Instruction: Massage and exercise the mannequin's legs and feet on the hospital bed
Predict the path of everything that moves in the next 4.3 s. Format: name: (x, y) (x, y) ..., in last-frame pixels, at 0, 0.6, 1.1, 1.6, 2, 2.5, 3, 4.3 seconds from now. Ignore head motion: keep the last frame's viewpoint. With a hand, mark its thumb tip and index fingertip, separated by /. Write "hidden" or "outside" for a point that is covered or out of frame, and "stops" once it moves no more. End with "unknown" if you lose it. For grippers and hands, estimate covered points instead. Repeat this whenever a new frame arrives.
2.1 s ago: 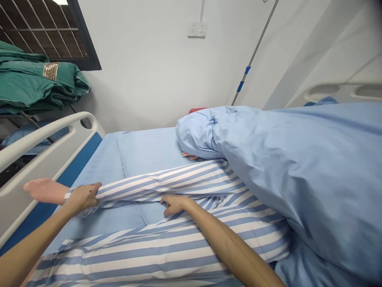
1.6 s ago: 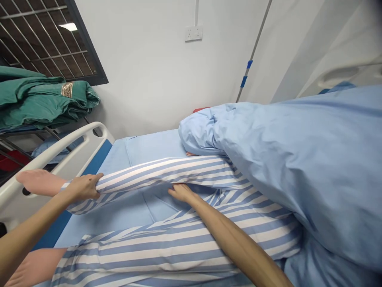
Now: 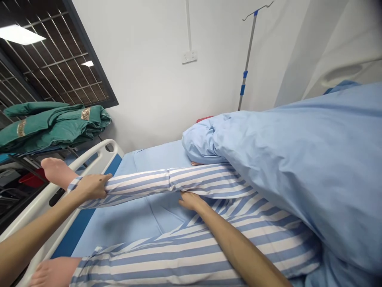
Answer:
mannequin's right leg in striped pajamas: (169, 180) (181, 155) (182, 154) (175, 165) (170, 175) (182, 153) (184, 152) (171, 186)
left hand: (104, 192)/(110, 182) (149, 201)/(147, 193) (144, 200)/(143, 193) unknown
right hand: (180, 201)/(178, 194) (186, 180)/(186, 170) (188, 180)/(187, 170) unknown

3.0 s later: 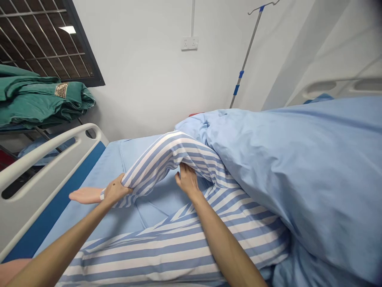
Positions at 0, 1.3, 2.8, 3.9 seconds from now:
mannequin's right leg in striped pajamas: (176, 145) (159, 179) (156, 189) (154, 190)
left hand: (130, 187)/(128, 179) (102, 197)/(104, 189) (101, 199)/(103, 190) (129, 189)/(131, 183)
right hand: (179, 173)/(178, 162) (170, 199)/(168, 190) (167, 206)/(166, 209) (165, 198)/(166, 200)

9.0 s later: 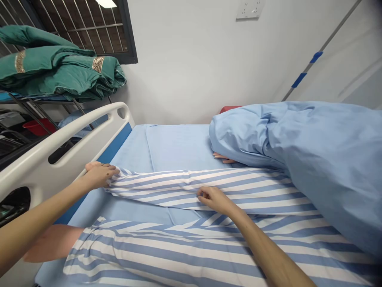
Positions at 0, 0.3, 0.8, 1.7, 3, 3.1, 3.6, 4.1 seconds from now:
mannequin's left leg in striped pajamas: (190, 254) (190, 254) (190, 254) (190, 254) (194, 251) (192, 250) (211, 265) (238, 237)
left hand: (106, 182)/(119, 174) (104, 190)/(100, 190) (105, 198)/(100, 195) unknown
right hand: (200, 197)/(199, 199) (200, 198)/(199, 199) (200, 199)/(199, 201) (200, 200)/(198, 201) outside outside outside unknown

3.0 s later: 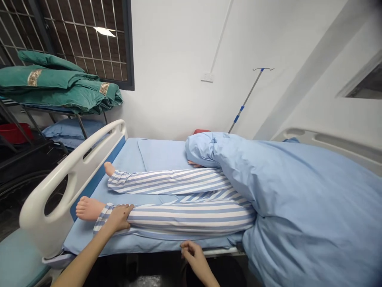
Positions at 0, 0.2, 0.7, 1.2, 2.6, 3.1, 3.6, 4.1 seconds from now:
mannequin's left leg in striped pajamas: (176, 218) (175, 217) (185, 212) (198, 197) (190, 209) (199, 200) (202, 195) (204, 200)
left hand: (128, 224)/(134, 208) (126, 223)/(132, 209) (125, 215)/(131, 202) (146, 219)/(149, 201) (128, 202)/(140, 189) (141, 216)/(145, 195) (161, 222)/(162, 205) (147, 220)/(151, 201)
right hand: (182, 246)/(181, 246) (185, 245)/(184, 243) (203, 231)/(203, 233) (233, 229)/(231, 228) (207, 229)/(208, 231) (234, 226)/(232, 228) (241, 223)/(237, 224) (236, 226)/(233, 228)

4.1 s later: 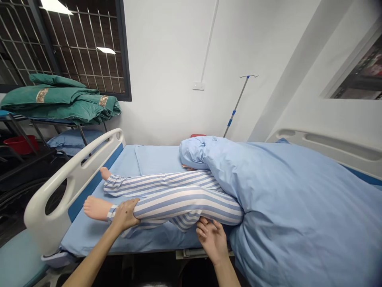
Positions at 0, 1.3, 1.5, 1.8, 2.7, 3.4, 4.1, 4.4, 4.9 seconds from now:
mannequin's left leg in striped pajamas: (192, 200) (197, 194) (196, 194) (192, 196) (173, 212) (170, 209) (169, 215) (168, 214) (164, 214)
left hand: (136, 218)/(141, 201) (157, 221)/(156, 206) (154, 221)/(154, 205) (136, 216)/(140, 200) (108, 216)/(117, 206) (108, 208)/(118, 199) (113, 218)/(121, 210) (112, 220)/(122, 210) (98, 226)/(95, 225)
right hand: (211, 219)/(210, 221) (226, 210)/(219, 216) (224, 211)/(217, 215) (217, 213)/(211, 217) (190, 222)/(188, 227) (186, 232)/(181, 234) (182, 223)/(181, 228) (181, 227)/(180, 232) (141, 207)/(140, 208)

